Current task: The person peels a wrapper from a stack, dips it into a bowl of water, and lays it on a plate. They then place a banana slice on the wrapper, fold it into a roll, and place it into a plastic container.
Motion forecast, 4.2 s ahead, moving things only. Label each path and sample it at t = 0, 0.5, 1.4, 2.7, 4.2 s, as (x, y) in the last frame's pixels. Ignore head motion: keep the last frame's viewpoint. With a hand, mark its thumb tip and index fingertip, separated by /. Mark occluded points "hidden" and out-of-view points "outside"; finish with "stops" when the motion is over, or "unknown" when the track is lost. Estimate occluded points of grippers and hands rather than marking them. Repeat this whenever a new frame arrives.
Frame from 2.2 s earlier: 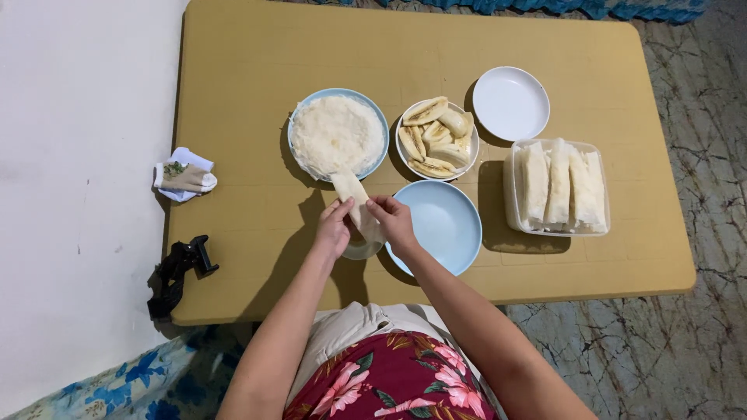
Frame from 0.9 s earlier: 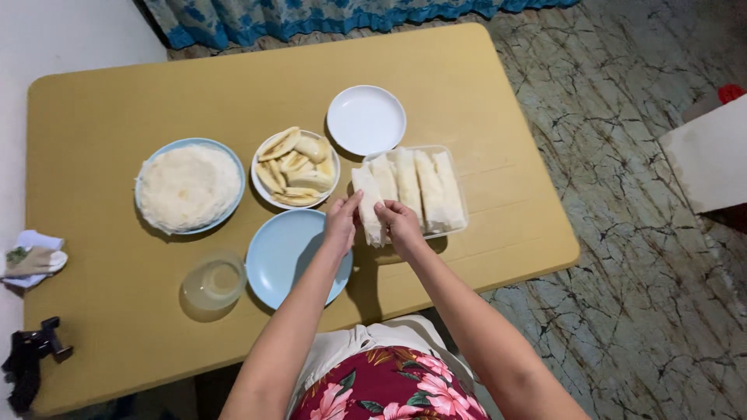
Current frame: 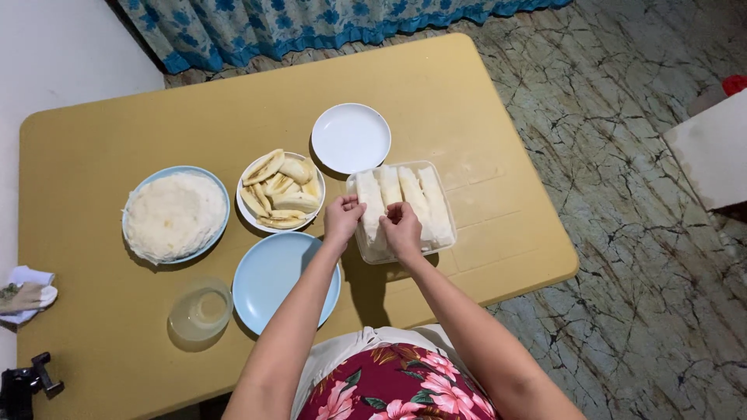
left hand: (364, 205)/(360, 198) (370, 208)/(364, 198) (373, 217)/(351, 204) (328, 223)/(335, 218) (274, 281)/(249, 259)
right hand: (381, 217)/(389, 210) (383, 215)/(388, 208) (385, 212)/(390, 203) (341, 245)/(336, 220) (303, 281)/(287, 255)

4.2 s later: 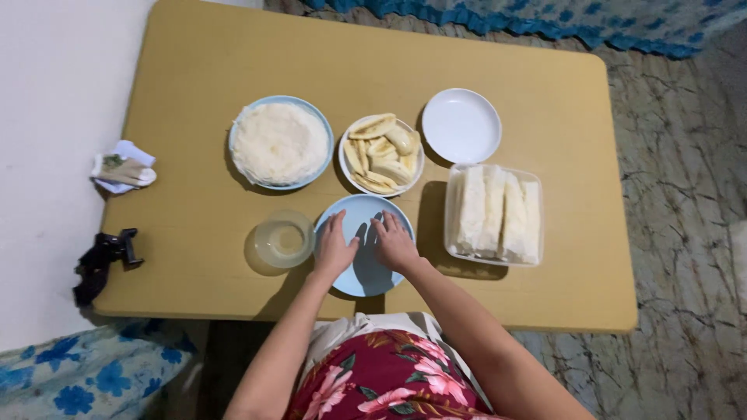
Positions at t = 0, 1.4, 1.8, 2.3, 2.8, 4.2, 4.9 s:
thin round spring roll wrapper: (279, 142) (279, 142) (279, 142) (283, 140) (284, 140) (279, 150) (255, 144)
left hand: (357, 238)/(341, 210) (289, 179)/(284, 172) (292, 180)/(289, 172) (290, 166)/(285, 165) (290, 166)/(285, 157) (257, 143)/(254, 127) (224, 129)/(207, 114)
right hand: (380, 247)/(373, 218) (310, 185)/(312, 177) (306, 184)/(310, 179) (308, 184)/(313, 180) (303, 191)/(293, 168) (311, 210)/(301, 171) (299, 193)/(300, 172)

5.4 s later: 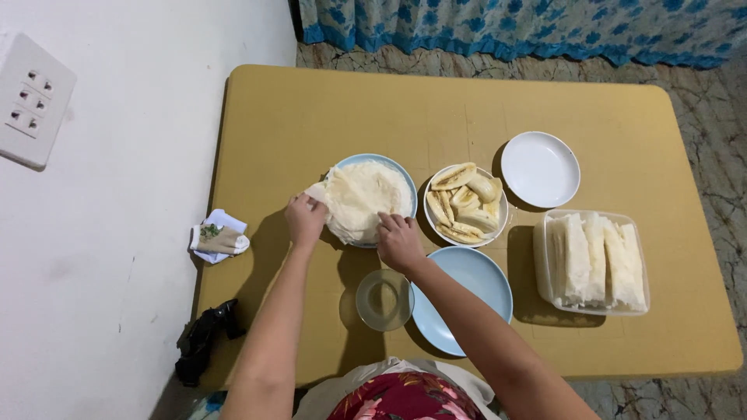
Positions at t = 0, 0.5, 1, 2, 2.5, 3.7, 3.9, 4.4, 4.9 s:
thin round spring roll wrapper: (344, 202) (324, 201) (266, 189) (401, 248) (443, 287) (447, 300) (446, 301) (447, 298) (450, 294)
left hand: (322, 201)/(317, 197) (305, 205)/(297, 182) (274, 197)/(257, 175) (394, 246)/(409, 224) (451, 284)/(476, 264) (430, 300)/(443, 278) (422, 295)/(441, 274) (422, 291)/(440, 273) (436, 281)/(446, 271)
right hand: (381, 240)/(379, 228) (390, 215)/(392, 213) (400, 213)/(402, 210) (434, 242)/(436, 228) (463, 275)/(457, 269) (492, 293)/(482, 288) (497, 294)/(483, 284) (490, 292)/(486, 274) (492, 267)/(493, 254)

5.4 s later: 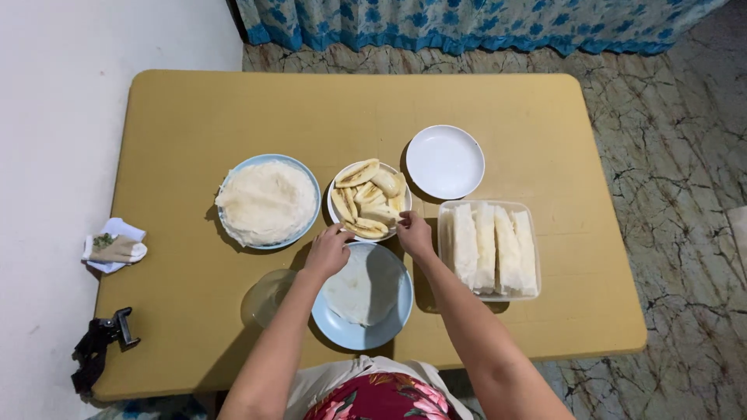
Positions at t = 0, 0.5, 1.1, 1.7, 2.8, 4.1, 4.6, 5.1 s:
banana slice: (377, 213) (377, 213) (377, 213) (384, 208) hidden (366, 250) (368, 264) (370, 270)
left hand: (344, 248)/(352, 235) (345, 224)/(344, 212) (349, 215)/(344, 201) (377, 205)/(373, 191) (398, 191)/(401, 195) (364, 249)/(362, 248) (359, 270)/(358, 268) (359, 280)/(358, 274)
right hand: (398, 224)/(403, 214) (392, 221)/(399, 218) (400, 204)/(408, 197) (407, 178)/(414, 172) (402, 178)/(409, 184) (372, 257)/(379, 263) (380, 272)/(377, 271) (381, 284)/(379, 276)

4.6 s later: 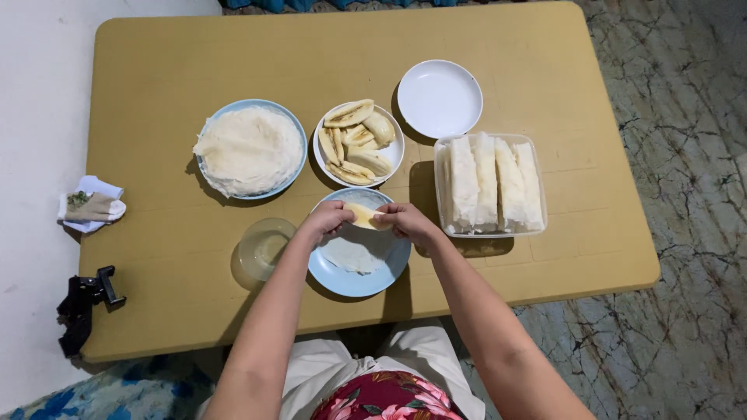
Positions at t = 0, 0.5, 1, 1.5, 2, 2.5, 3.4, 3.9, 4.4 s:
banana slice: (364, 216) (367, 225) (366, 239) (365, 249) (366, 259) (361, 274) (358, 270) (359, 271) (360, 279)
left hand: (354, 218)/(353, 217) (355, 230)/(354, 225) (351, 245)/(353, 236) (353, 259)/(354, 243) (350, 272)/(354, 262) (349, 293)/(355, 269) (350, 282)/(353, 264) (347, 280)/(353, 262) (357, 300)/(358, 266)
right hand: (376, 217)/(373, 217) (378, 230)/(376, 223) (377, 247)/(376, 238) (377, 260)/(375, 249) (384, 265)/(379, 256) (385, 276)/(373, 269) (373, 286)/(372, 271) (376, 281)/(371, 268) (381, 284)/(371, 271)

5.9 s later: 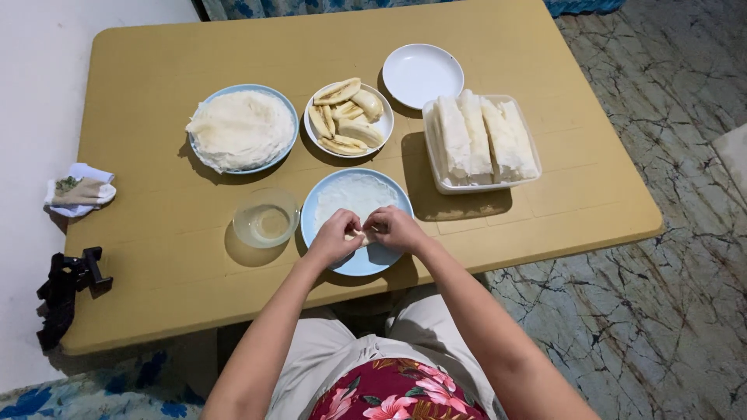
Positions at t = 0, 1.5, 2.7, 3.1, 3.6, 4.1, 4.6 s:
left hand: (359, 238)/(357, 227) (360, 231)/(356, 222) (362, 252)/(359, 232) (360, 245)/(357, 230) (361, 230)/(358, 225) (355, 233)/(354, 213) (351, 218)/(351, 214)
right hand: (371, 236)/(367, 228) (369, 229)/(366, 224) (373, 231)/(367, 224) (369, 247)/(365, 228) (367, 232)/(368, 225) (370, 230)/(372, 216) (373, 216)/(370, 211)

